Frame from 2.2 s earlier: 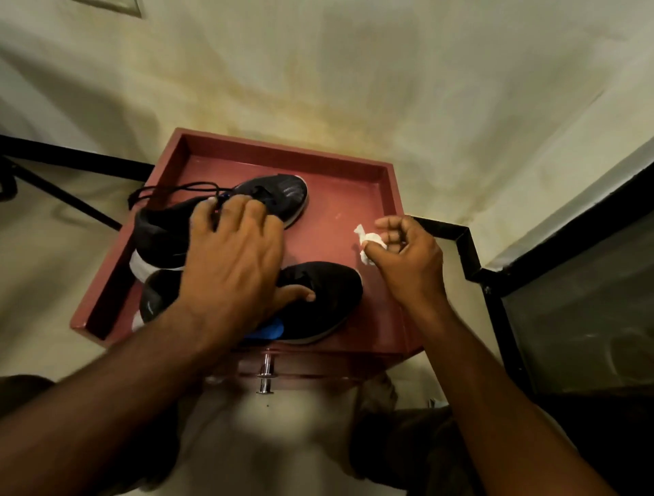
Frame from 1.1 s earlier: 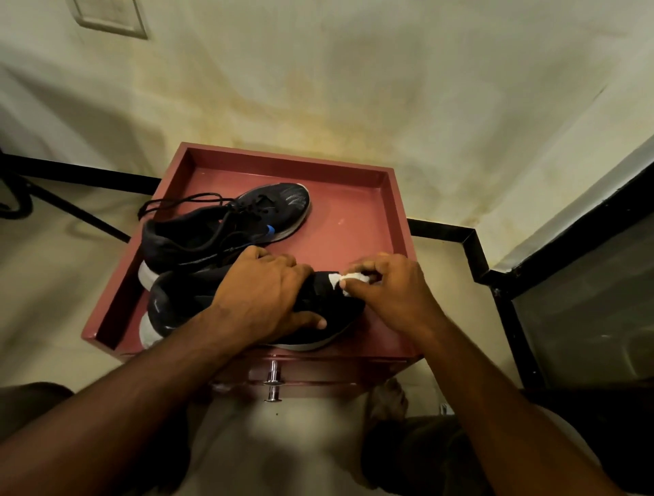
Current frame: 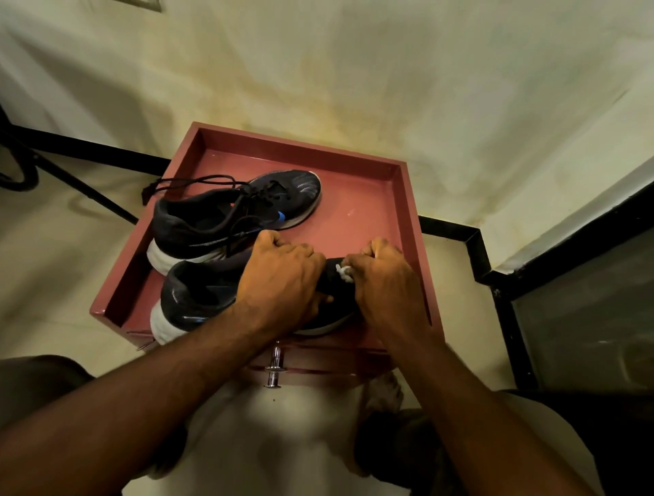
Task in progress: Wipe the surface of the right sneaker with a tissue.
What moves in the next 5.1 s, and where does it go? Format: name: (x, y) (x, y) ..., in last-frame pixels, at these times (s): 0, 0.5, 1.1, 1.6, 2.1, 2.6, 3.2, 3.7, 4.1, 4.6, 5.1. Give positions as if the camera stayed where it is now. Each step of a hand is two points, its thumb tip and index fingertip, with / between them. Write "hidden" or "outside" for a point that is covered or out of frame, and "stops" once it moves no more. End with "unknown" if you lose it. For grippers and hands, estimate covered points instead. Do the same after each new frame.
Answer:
black sneaker with blue swoosh: (255, 297) (259, 294) (266, 295) (273, 293) (267, 294) (274, 294) (275, 291) (275, 292) (276, 292) (279, 293) (293, 271)
crumpled white tissue: (344, 272) (347, 302) (364, 268) (375, 265) (334, 291) (365, 272) (314, 299) (330, 288) (332, 289) (358, 269) (399, 244)
left hand: (330, 292)/(312, 274) (328, 290)/(312, 271) (333, 294)/(315, 272) (322, 285)/(299, 264) (323, 274)/(304, 254) (322, 275)/(302, 254) (319, 272)/(302, 254) (322, 273)/(303, 254) (325, 275)/(304, 257) (315, 295)/(290, 238) (340, 301)/(307, 252)
right hand: (354, 269)/(353, 267) (350, 291)/(344, 290) (370, 261)/(366, 262) (387, 264)/(383, 258) (335, 290)/(342, 279) (368, 269)/(377, 256) (312, 307)/(314, 293) (339, 286)/(341, 272) (341, 284)/(343, 272) (363, 267)/(375, 255) (397, 235)/(395, 237)

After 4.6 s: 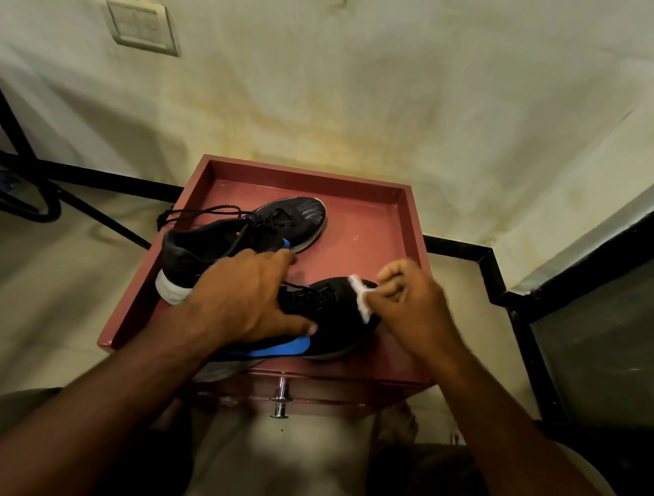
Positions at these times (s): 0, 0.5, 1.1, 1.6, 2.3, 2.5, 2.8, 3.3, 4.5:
black sneaker with blue swoosh: (281, 322) (295, 300) (297, 317) (300, 320) (306, 323) (308, 343) (309, 332) (305, 300) (304, 294)
crumpled white tissue: (362, 297) (403, 270) (321, 270) (310, 283) (390, 256) (386, 251) (381, 248) (301, 288) (280, 310)
left hand: (317, 324)/(293, 266) (342, 331)/(310, 280) (323, 301)/(323, 269) (324, 298)/(321, 282) (332, 300)/(329, 277) (308, 376)/(314, 268) (326, 359)/(316, 276) (304, 317)/(286, 291) (295, 289)/(289, 285)
right hand: (367, 295)/(379, 282) (400, 262)/(399, 263) (327, 290)/(314, 281) (321, 288)/(319, 284) (405, 253)/(407, 254) (399, 252)/(402, 247) (391, 251)/(392, 243) (305, 311)/(303, 305) (290, 332)/(282, 323)

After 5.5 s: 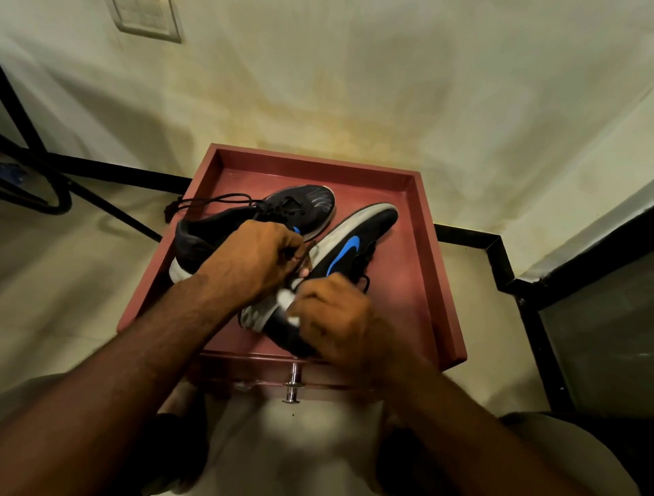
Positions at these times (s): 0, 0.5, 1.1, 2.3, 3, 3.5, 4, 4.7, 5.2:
black sneaker with blue swoosh: (322, 278) (334, 273) (324, 271) (339, 281) (340, 284) (340, 270) (337, 255) (329, 243) (324, 240)
crumpled white tissue: (288, 303) (404, 235) (332, 295) (378, 272) (363, 276) (363, 262) (375, 258) (385, 238) (369, 241)
left hand: (303, 263)/(297, 270) (328, 333)/(339, 277) (323, 274)/(318, 257) (346, 274)/(343, 237) (350, 353)/(356, 311) (356, 230)/(361, 253) (320, 201)/(365, 210) (308, 191)/(344, 201) (297, 184)/(336, 201)
right hand: (304, 311)/(298, 310) (415, 231)/(416, 223) (335, 299)/(329, 290) (385, 276)/(380, 267) (378, 274)/(372, 266) (375, 272)/(375, 262) (391, 264)/(385, 258) (395, 248)/(392, 239) (379, 256)/(373, 246)

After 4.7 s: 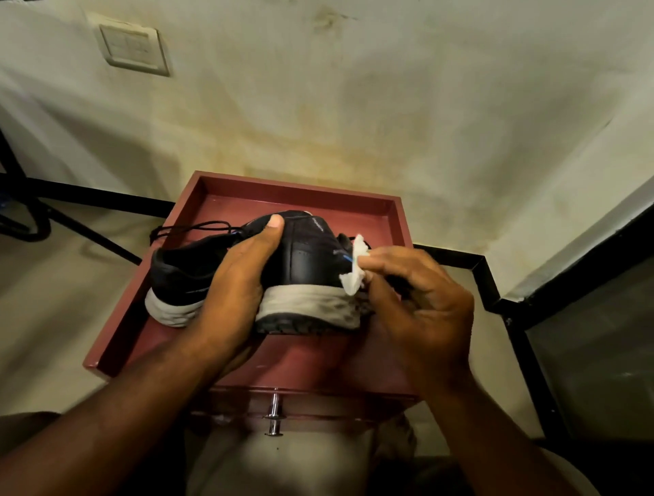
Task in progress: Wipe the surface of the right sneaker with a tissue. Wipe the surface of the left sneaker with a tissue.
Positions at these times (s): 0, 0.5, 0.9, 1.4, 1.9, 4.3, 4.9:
black sneaker with blue swoosh: (309, 268) (304, 265) (314, 276) (303, 267) (343, 303) (367, 242) (367, 242)
black sneaker with blue swoosh: (222, 266) (222, 266) (222, 266) (222, 266) (222, 266) hidden (236, 308)
crumpled white tissue: (356, 266) (341, 269) (339, 279) (359, 274) (374, 276) hidden (317, 267)
left hand: (278, 220)/(316, 229) (267, 214)/(307, 230) (282, 223)/(321, 239) (268, 212)/(307, 232) (322, 263)/(334, 276) unknown
right hand: (366, 276)/(363, 266) (351, 283)/(345, 274) (349, 281)/(343, 277) (361, 279)/(360, 274) (381, 278)/(363, 258) unknown

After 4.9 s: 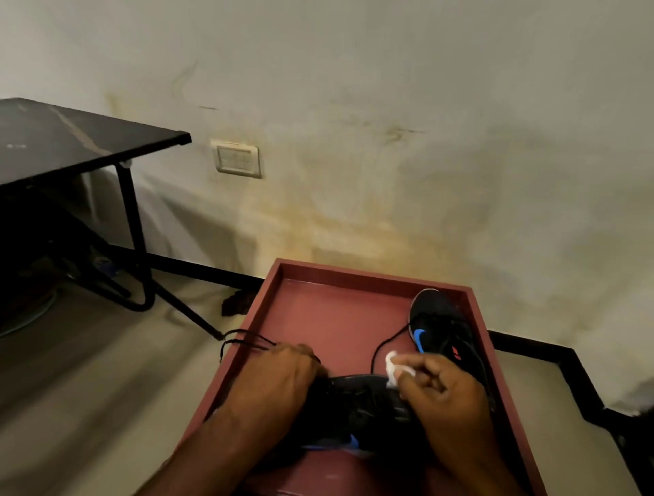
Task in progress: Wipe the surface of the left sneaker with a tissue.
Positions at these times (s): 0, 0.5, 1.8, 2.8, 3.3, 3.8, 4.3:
black sneaker with blue swoosh: (452, 346) (454, 365) (394, 336) (401, 340) stops
black sneaker with blue swoosh: (322, 414) (336, 441) (348, 428) (341, 422) stops
crumpled white tissue: (396, 370) (468, 399) (473, 349) (397, 459) (436, 410) (403, 453) (411, 442)
left hand: (314, 380)/(330, 372) (308, 395)/(331, 382) (329, 391)/(347, 383) (392, 467)/(393, 391) (398, 465)/(388, 392) (400, 463)/(392, 392) (403, 458)/(391, 387)
right hand: (396, 374)/(394, 364) (443, 397)/(456, 397) (468, 358)/(461, 333) (398, 458)/(392, 445) (445, 411)/(440, 414) (403, 454)/(399, 448) (424, 438)/(417, 442)

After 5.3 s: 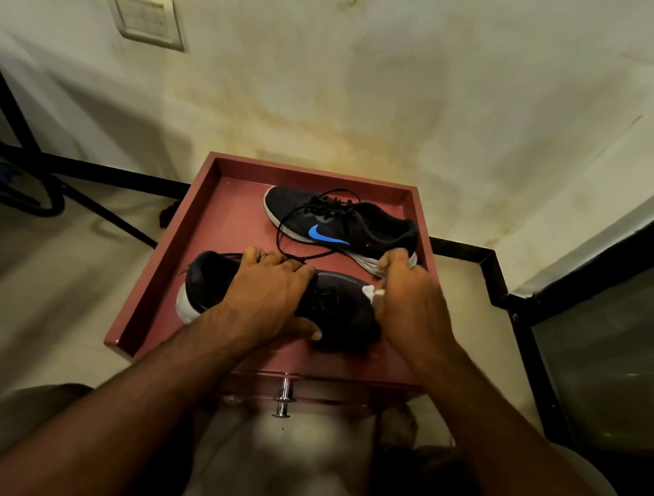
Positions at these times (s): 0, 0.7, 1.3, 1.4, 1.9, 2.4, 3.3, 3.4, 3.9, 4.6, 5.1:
black sneaker with blue swoosh: (281, 302) (283, 304) (283, 303) (283, 303) (283, 302) (282, 302) (283, 305) (285, 305) (288, 296) (283, 306) (279, 317)
crumpled white tissue: (371, 294) (347, 324) (344, 321) (366, 303) (347, 318) (364, 305) (345, 323) (332, 357) (396, 265) (353, 280) (361, 289)
left hand: (324, 335)/(311, 270) (323, 335)/(310, 271) (326, 335)/(312, 273) (326, 335)/(312, 273) (325, 337)/(312, 275) (328, 338)/(311, 275) (332, 337)/(313, 273) (333, 337)/(313, 274) (320, 315)/(297, 257) (312, 320)/(303, 277) (327, 331)/(309, 270)
right hand: (379, 287)/(382, 266) (344, 317)/(354, 295) (343, 315)/(354, 293) (367, 296)/(383, 273) (342, 318)/(353, 299) (360, 302)/(372, 286) (342, 323)/(355, 305) (327, 353)/(337, 323) (398, 269)/(401, 256) (357, 280)/(354, 263) (359, 288)/(369, 281)

